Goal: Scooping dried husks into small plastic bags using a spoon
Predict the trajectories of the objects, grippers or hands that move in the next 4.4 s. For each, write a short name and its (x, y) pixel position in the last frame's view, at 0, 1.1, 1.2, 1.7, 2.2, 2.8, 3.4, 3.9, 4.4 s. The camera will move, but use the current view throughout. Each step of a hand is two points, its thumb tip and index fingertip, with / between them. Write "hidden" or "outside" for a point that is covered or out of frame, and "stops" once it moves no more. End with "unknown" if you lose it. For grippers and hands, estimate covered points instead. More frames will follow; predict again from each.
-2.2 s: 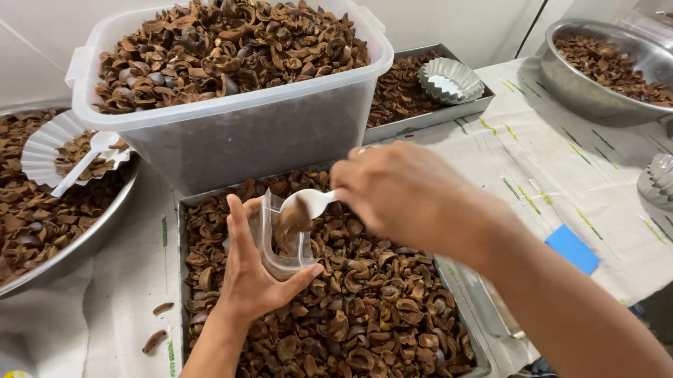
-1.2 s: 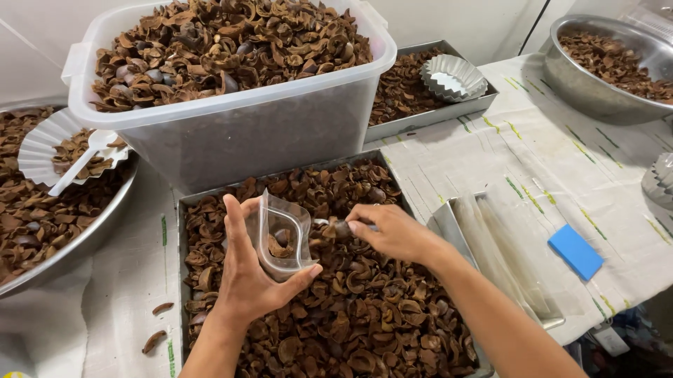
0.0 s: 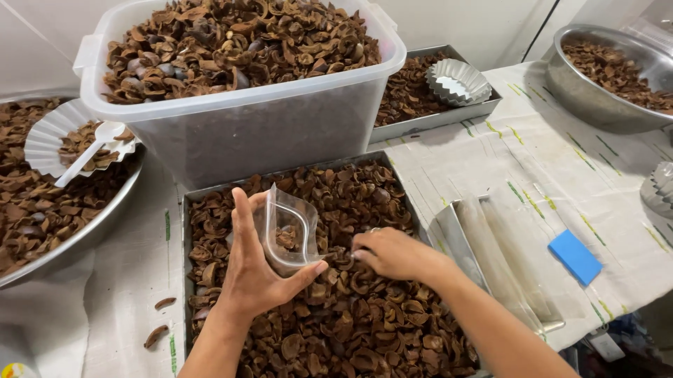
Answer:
white plastic spoon: hidden (323, 199) (329, 191) (340, 211) (349, 225) (310, 194) (380, 192) (381, 228) (354, 235)
small clear plastic bag: (290, 233) (290, 229) (288, 229) (286, 229) (288, 228) (284, 229) (277, 237) stops
left hand: (321, 264)/(237, 193) (325, 266)/(235, 193) (324, 265)/(235, 192) (319, 260)/(233, 192) (320, 259)/(233, 190) (320, 261)/(228, 192) (316, 257)/(217, 202) (318, 260)/(225, 202) (315, 260)/(225, 201)
right hand: (355, 258)/(356, 258) (345, 196)/(362, 201) (369, 189)/(369, 195) (346, 247)/(348, 244) (360, 226)/(357, 229) (349, 186)/(346, 192) (399, 198)/(409, 194) (387, 227)/(398, 227) (349, 234)/(353, 237)

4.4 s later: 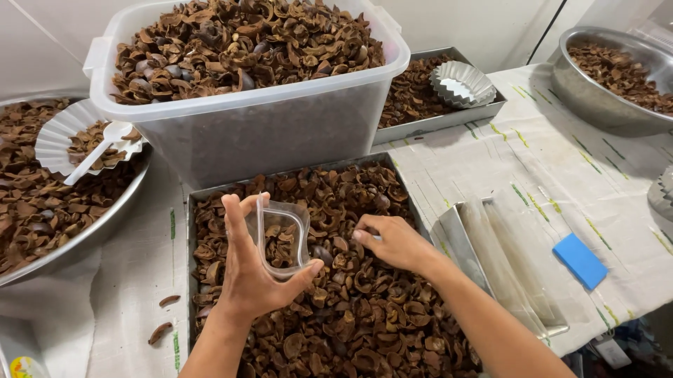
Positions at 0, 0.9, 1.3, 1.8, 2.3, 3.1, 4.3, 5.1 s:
white plastic spoon: (357, 236) (307, 224) (303, 223) (369, 253) (347, 250) (310, 202) (354, 221) (396, 218)
left hand: (318, 261)/(230, 200) (322, 263)/(215, 207) (314, 263)/(201, 222) (316, 261)/(214, 207) (313, 262)/(212, 205) (321, 267)/(222, 205) (317, 258)/(223, 197) (319, 259)/(226, 198)
right hand: (353, 235)/(357, 238) (358, 231)/(340, 223) (361, 225)/(328, 219) (377, 255)/(381, 255) (353, 252)/(350, 252) (354, 188)/(357, 211) (367, 225)/(364, 226) (430, 224)/(412, 218)

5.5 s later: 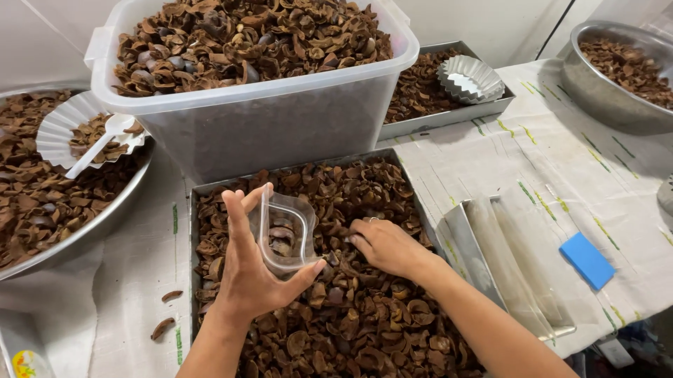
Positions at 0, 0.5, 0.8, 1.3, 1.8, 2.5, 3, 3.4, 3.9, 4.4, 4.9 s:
white plastic spoon: (349, 239) (356, 222) (356, 197) (397, 241) (387, 231) (369, 214) (288, 218) (377, 180) (361, 207) (351, 226) (351, 189)
small clear plastic bag: (287, 232) (285, 232) (287, 235) (276, 236) (278, 234) (279, 235) (271, 235) (259, 235) (259, 238) (254, 244) (270, 238)
left hand: (320, 261)/(227, 198) (319, 262)/(225, 197) (324, 264)/(228, 197) (314, 260)/(211, 204) (313, 260)/(213, 201) (316, 264)/(215, 201) (310, 251)/(175, 203) (298, 255)/(164, 203) (300, 259)/(170, 216) (294, 268)/(160, 226) (316, 264)/(189, 220)
right hand: (352, 239)/(355, 237) (374, 225)/(368, 225) (380, 199)/(380, 206) (431, 234)/(419, 244) (353, 261)/(361, 263) (389, 218)/(384, 222) (333, 229)/(315, 231) (428, 199)/(400, 181) (358, 232)/(355, 228) (369, 228)/(361, 224) (381, 185)/(371, 191)

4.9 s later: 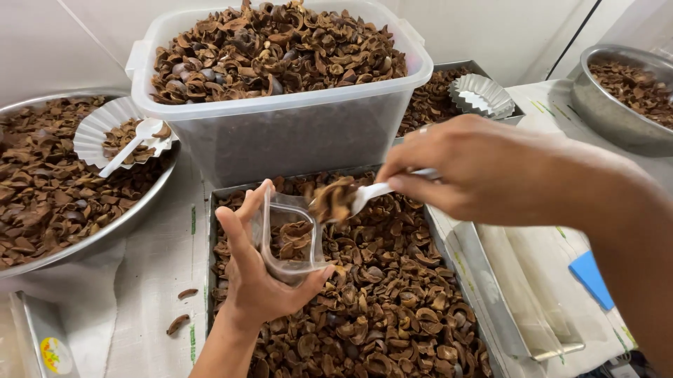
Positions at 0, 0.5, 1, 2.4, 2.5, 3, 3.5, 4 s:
white plastic spoon: (367, 193) (317, 233) (313, 232) (356, 244) (368, 228) (343, 188) (350, 247) (358, 225)
left hand: (329, 264)/(220, 214) (329, 265)/(221, 212) (320, 261)/(216, 220) (305, 257)/(193, 217) (307, 260)/(195, 215) (319, 260)/(214, 212) (316, 261)/(213, 211) (313, 262)/(204, 215)
right hand: (396, 190)/(386, 196) (387, 223)/(373, 241) (379, 226)/(355, 232) (376, 247)/(370, 250) (393, 235)/(388, 241) (383, 199)/(403, 201) (363, 244)/(360, 249) (372, 226)/(367, 231)

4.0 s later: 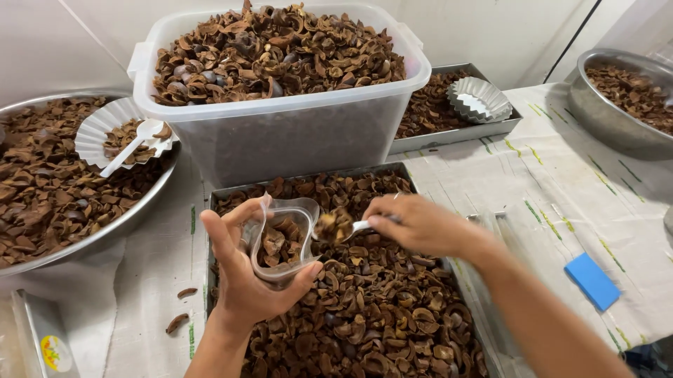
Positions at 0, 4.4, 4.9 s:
white plastic spoon: (357, 226) (379, 252) (396, 249)
right hand: (371, 226)/(366, 232) (399, 262)/(404, 262) (412, 270)/(413, 245)

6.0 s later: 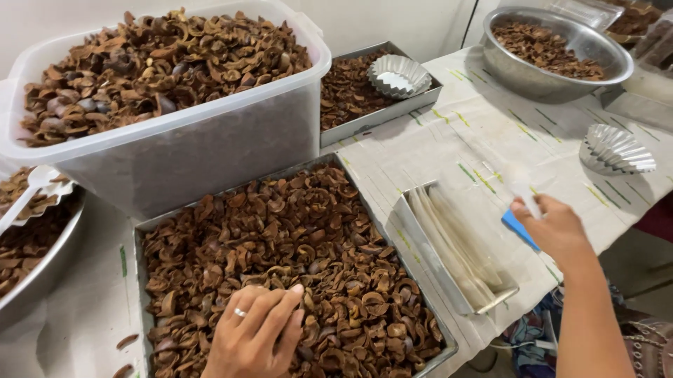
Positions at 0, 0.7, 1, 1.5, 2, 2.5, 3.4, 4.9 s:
white plastic spoon: (529, 202) (544, 202) (546, 194) (359, 289) (332, 273) (337, 233) (384, 237) (322, 240)
small clear plastic bag: (494, 170) (499, 165) (481, 184) (328, 309) (319, 308) (301, 298) (281, 281) (273, 289)
left hand: (302, 317)/(298, 290) (284, 305)/(281, 279) (287, 302)/(281, 276) (353, 340)/(310, 264) (348, 333)/(298, 267) (336, 341)/(305, 287) (268, 304)/(269, 294) (266, 312)/(263, 291)
right hand: (504, 208)/(528, 203) (516, 189)/(531, 226) (494, 206)/(503, 208) (325, 309)/(342, 303) (316, 303)/(315, 241) (300, 275)/(306, 203) (399, 242)/(401, 239) (343, 237)/(351, 240)

